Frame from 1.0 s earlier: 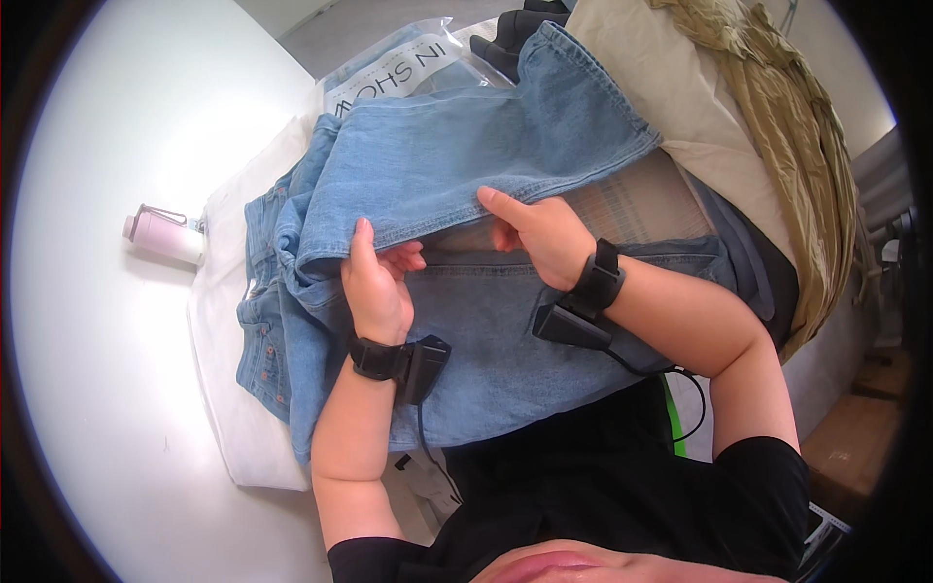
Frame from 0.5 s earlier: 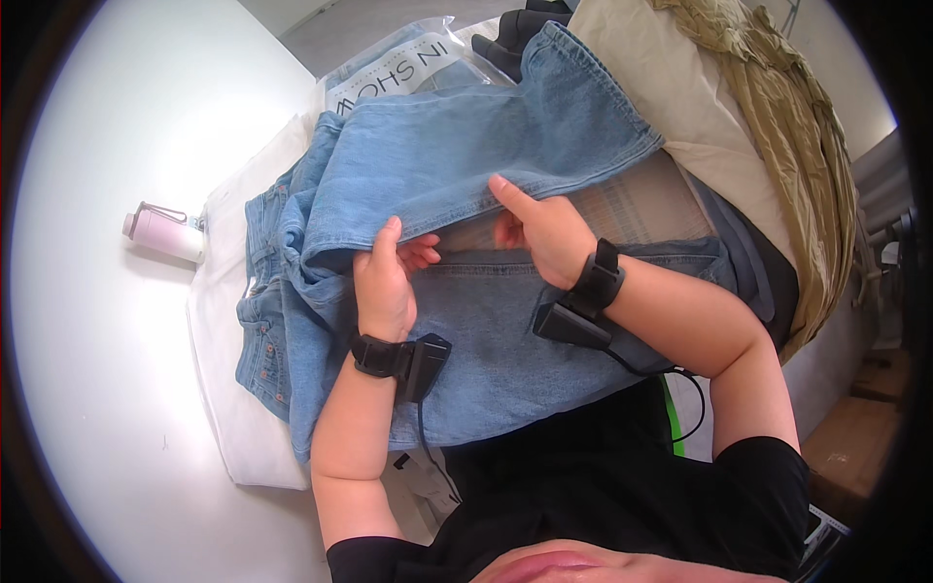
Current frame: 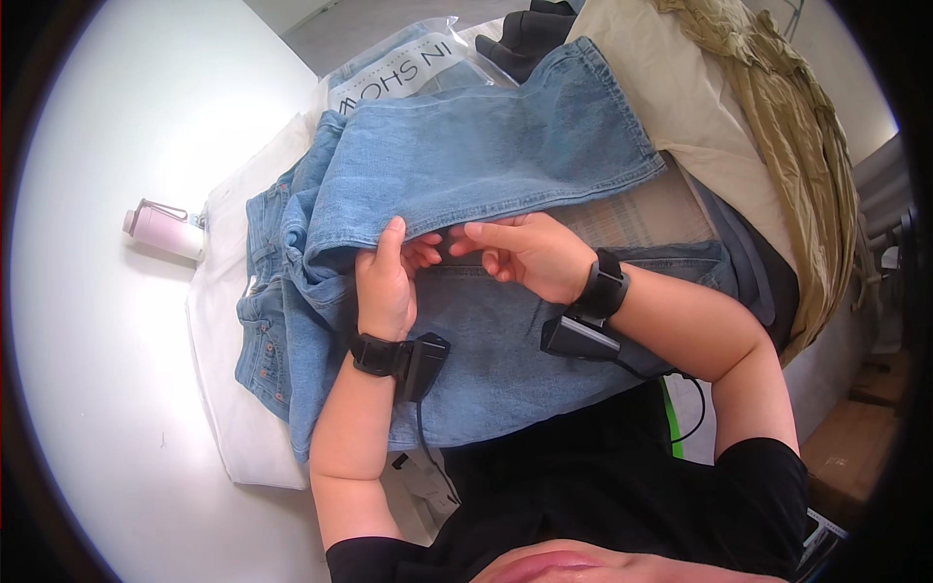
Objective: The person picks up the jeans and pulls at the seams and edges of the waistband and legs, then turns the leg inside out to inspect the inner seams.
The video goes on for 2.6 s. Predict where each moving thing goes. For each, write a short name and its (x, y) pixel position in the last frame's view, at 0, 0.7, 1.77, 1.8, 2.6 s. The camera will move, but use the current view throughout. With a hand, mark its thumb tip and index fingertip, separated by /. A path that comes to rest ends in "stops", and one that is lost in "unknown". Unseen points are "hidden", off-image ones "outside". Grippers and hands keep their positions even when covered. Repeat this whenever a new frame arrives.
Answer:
left hand: (400, 214)/(421, 218) (403, 215)/(418, 216) (429, 224)/(441, 224) (430, 225)/(440, 224) (403, 211)/(425, 214)
right hand: (477, 220)/(466, 238) (480, 213)/(469, 227) (493, 199)/(482, 217) (492, 201)/(482, 218) (494, 198)/(505, 227)

